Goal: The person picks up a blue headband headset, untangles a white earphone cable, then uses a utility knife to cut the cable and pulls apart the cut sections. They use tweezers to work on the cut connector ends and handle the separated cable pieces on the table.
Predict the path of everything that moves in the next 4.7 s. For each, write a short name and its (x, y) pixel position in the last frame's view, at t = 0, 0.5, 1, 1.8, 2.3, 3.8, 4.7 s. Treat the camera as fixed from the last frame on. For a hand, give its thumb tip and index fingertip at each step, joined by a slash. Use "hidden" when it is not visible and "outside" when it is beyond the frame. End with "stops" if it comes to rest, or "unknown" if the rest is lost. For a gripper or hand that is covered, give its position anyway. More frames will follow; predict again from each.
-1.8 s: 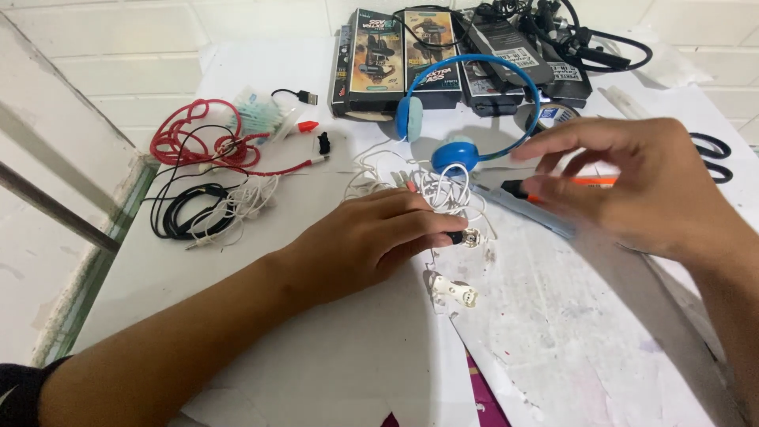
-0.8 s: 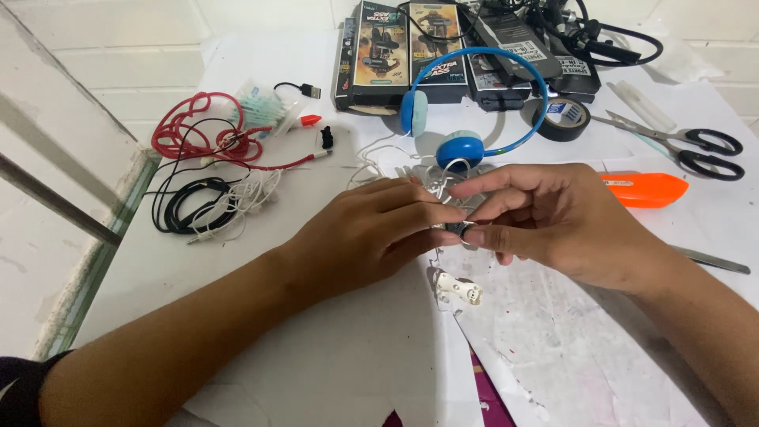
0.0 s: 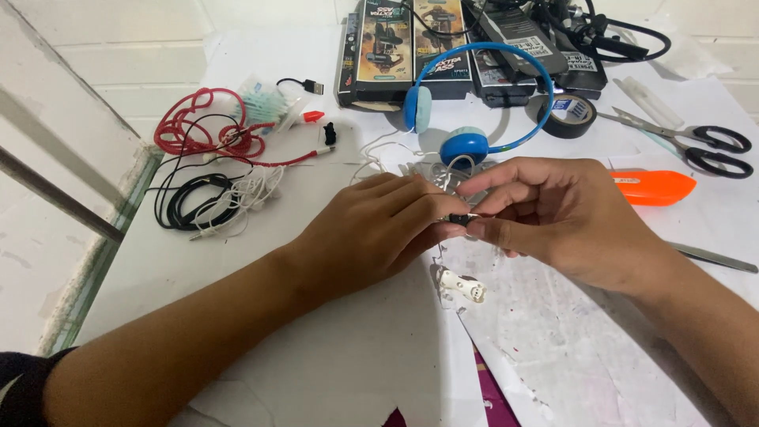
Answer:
white earphone cable with inline remote: (444, 185) (444, 184) (447, 191) (445, 210) (446, 212) (464, 208) (462, 206)
small black and green circuit board: (459, 219) (460, 217) hidden hidden hidden (453, 222) (450, 205)
left hand: (456, 231)/(460, 215) (457, 230)/(459, 212) (448, 220)/(452, 206) (440, 201)/(444, 196) (438, 198)/(442, 194) (457, 240)/(458, 217) (446, 218)/(462, 198)
right hand: (475, 231)/(459, 195) (474, 230)/(466, 201) (471, 237)/(456, 196) (465, 228)/(455, 205) (466, 219)/(452, 211) (484, 193)/(452, 196) (489, 196)/(456, 184)

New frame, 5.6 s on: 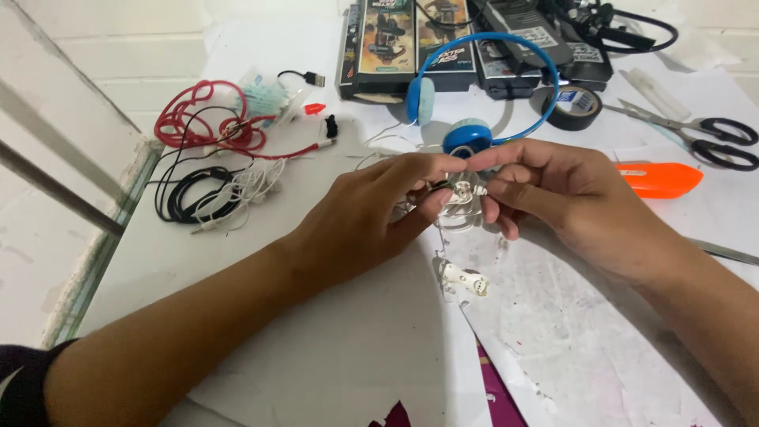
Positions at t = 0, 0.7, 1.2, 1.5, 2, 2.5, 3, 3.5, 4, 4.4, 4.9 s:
white earphone cable with inline remote: (459, 196) (463, 198) (460, 201) (463, 199) (461, 199) (452, 206) (443, 206) (447, 203) stops
small black and green circuit board: (440, 185) (445, 198) (446, 205) (448, 204) (445, 206) (454, 213) (460, 204) (467, 199) (467, 193) (470, 198) (468, 199)
left hand: (443, 199)/(460, 164) (445, 208)/(461, 191) (443, 213)/(463, 198) (446, 217)/(465, 198) (451, 224)/(453, 201) (454, 232)/(453, 193) (447, 228)/(456, 184) (450, 220)/(453, 181) (440, 204)/(451, 171) (435, 205)/(456, 188) (440, 198)/(453, 184)
right hand: (494, 183)/(466, 169) (503, 176)/(474, 159) (499, 172)/(473, 158) (498, 176)/(476, 157) (492, 190)/(479, 175) (474, 225)/(468, 204) (478, 206)/(473, 199) (469, 215)/(468, 205) (477, 204)/(480, 196) (476, 212)/(477, 195) (472, 216)/(473, 196)

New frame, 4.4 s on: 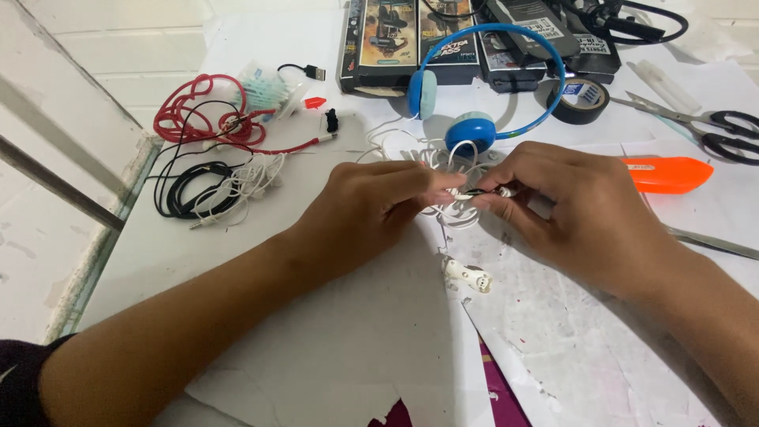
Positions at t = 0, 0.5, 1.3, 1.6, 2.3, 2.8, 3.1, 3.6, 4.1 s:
small black and green circuit board: (474, 191) (473, 192) (449, 221) (440, 232) stops
left hand: (438, 198)/(461, 180) (444, 191)/(457, 177) (437, 193)/(465, 192) (442, 217)/(434, 227) (453, 204)/(466, 183) (454, 203)/(459, 180) (447, 188)/(455, 172) (445, 182)/(454, 157) (440, 177)/(445, 162)
right hand: (480, 205)/(482, 189) (476, 210)/(477, 190) (487, 174)/(485, 169) (491, 176)/(485, 178) (484, 197)/(478, 178) (474, 198)/(476, 197) (474, 202)/(474, 203) (501, 188)/(496, 183) (574, 113)/(576, 115)

